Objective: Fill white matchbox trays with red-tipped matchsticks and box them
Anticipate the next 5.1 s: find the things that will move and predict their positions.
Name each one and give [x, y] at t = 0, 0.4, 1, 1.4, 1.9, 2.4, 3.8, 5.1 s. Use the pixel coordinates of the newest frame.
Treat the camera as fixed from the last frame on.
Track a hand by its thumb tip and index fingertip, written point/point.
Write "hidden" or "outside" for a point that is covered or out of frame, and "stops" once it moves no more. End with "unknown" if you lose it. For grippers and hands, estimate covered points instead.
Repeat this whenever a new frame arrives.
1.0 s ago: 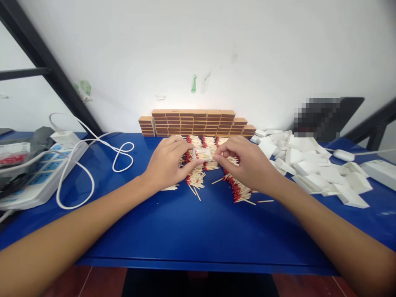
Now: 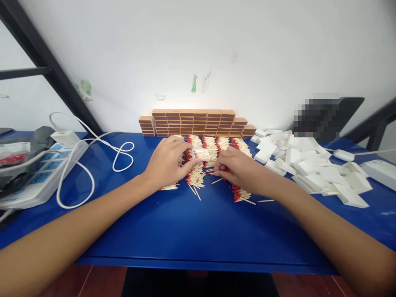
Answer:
pinch of red-tipped matchsticks: hidden hidden hidden hidden hidden [211, 171] [210, 169] [214, 160]
right hand: [215, 170]/[220, 175] [214, 170]/[218, 174] [219, 171]/[222, 177] [216, 170]/[221, 176] [214, 172]/[217, 175] [215, 170]/[221, 174] [211, 170]/[211, 169] [217, 159]/[220, 162]

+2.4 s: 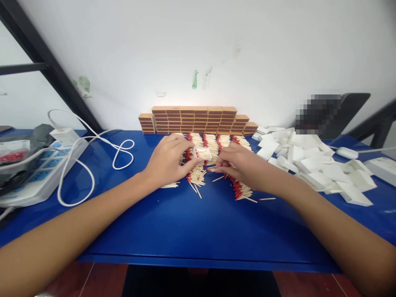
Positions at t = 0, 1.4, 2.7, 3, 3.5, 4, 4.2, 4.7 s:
white matchbox tray: [203, 153] [202, 151] [202, 153] [208, 160] [205, 156] [201, 151] stops
pinch of red-tipped matchsticks: [212, 169] [211, 167] [215, 158] [209, 157] [208, 154] hidden hidden hidden
left hand: [203, 160]/[195, 149] [202, 157]/[193, 147] [203, 160]/[193, 150] [208, 169]/[202, 153] [205, 163]/[197, 150] [201, 157]/[192, 148] stops
right hand: [216, 168]/[222, 172] [212, 168]/[212, 167] [218, 157]/[221, 160] [213, 155]/[215, 159] [216, 152]/[215, 157] [213, 166]/[209, 165] [213, 166]/[208, 165] [214, 166]/[213, 169]

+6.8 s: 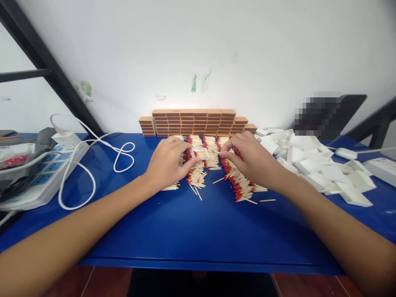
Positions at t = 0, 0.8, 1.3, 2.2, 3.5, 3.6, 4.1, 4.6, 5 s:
white matchbox tray: [200, 153] [206, 159] [209, 162] [204, 155] [203, 155] [203, 155] [201, 155] [209, 161] [208, 160]
pinch of red-tipped matchsticks: [216, 153] [211, 154] [209, 160] hidden hidden hidden hidden hidden hidden
pinch of red-tipped matchsticks: hidden hidden hidden hidden [214, 173] [214, 172] [216, 165] [211, 158] [208, 162]
left hand: [201, 160]/[192, 150] [206, 168]/[199, 155] [208, 171]/[203, 157] [204, 162]/[196, 151] [203, 161]/[194, 151] [203, 162]/[194, 151] [204, 162]/[193, 152] [208, 171]/[203, 155] [209, 169]/[202, 155]
right hand: [222, 153]/[225, 156] [217, 152]/[219, 157] [213, 157]/[215, 161] [217, 155]/[217, 159] [216, 171]/[219, 174] [216, 170]/[219, 174] [219, 163]/[224, 168] [216, 156]/[218, 160] [213, 161]/[214, 165]

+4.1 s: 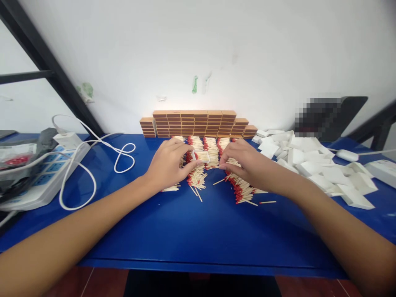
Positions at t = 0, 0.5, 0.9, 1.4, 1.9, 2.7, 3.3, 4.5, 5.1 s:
white matchbox tray: [202, 156] [209, 162] [208, 162] [209, 162] [210, 164] [204, 151] [205, 153] [212, 164] [210, 160]
pinch of red-tipped matchsticks: [216, 167] [211, 159] [208, 163] hidden hidden hidden hidden hidden hidden
left hand: [204, 163]/[194, 153] [208, 172]/[204, 156] [209, 171]/[202, 157] [209, 171]/[203, 156] [210, 175]/[204, 159] [203, 159]/[195, 148] [204, 162]/[196, 150] [209, 173]/[205, 158] [208, 169]/[202, 155]
right hand: [219, 165]/[224, 170] [216, 158]/[218, 161] [213, 163]/[214, 166] [215, 161]/[218, 164] [216, 163]/[202, 167] [216, 162]/[216, 166] [215, 170]/[216, 172] [218, 158]/[219, 163] [223, 154]/[225, 159]

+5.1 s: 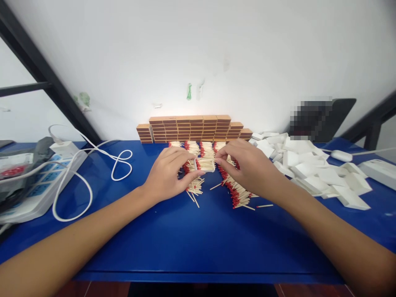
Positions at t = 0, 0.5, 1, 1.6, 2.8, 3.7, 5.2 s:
white matchbox tray: [205, 165] [207, 167] [209, 172] [208, 171] [210, 174] [203, 166] [193, 148]
orange matchbox sleeve: [236, 125] [236, 125] [236, 125] [236, 125] [236, 125] [236, 125] [212, 145]
left hand: [204, 174]/[198, 160] [206, 176]/[200, 162] [206, 180]/[203, 166] [207, 180]/[202, 165] [207, 183]/[205, 167] [200, 173]/[197, 160] [193, 158]/[186, 149]
right hand: [219, 159]/[221, 164] [217, 163]/[215, 164] [213, 165]/[216, 169] [210, 171]/[216, 175] [213, 166]/[215, 168] [223, 151]/[227, 157] [216, 141]/[219, 155]

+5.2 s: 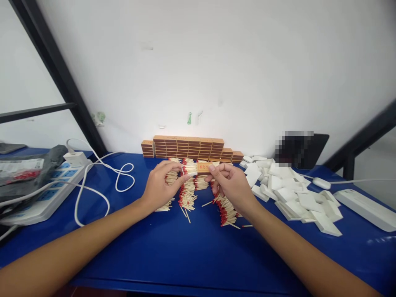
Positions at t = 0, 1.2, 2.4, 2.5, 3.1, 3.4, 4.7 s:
orange matchbox sleeve: [205, 167] [168, 146] [147, 141] stops
white matchbox tray: hidden hidden hidden hidden [256, 172] [240, 159] [192, 172]
left hand: [189, 177]/[184, 168] [164, 153]/[162, 145] [145, 144]/[141, 141] [144, 143]/[140, 140] [175, 170]/[180, 163] [179, 174]/[184, 166] [187, 181]/[186, 172]
right hand: [209, 164]/[212, 176] [205, 174]/[201, 170] [210, 169]/[210, 173] [218, 164]/[218, 168] [251, 174]/[254, 172] [237, 163]/[238, 163] [198, 201]/[198, 203]

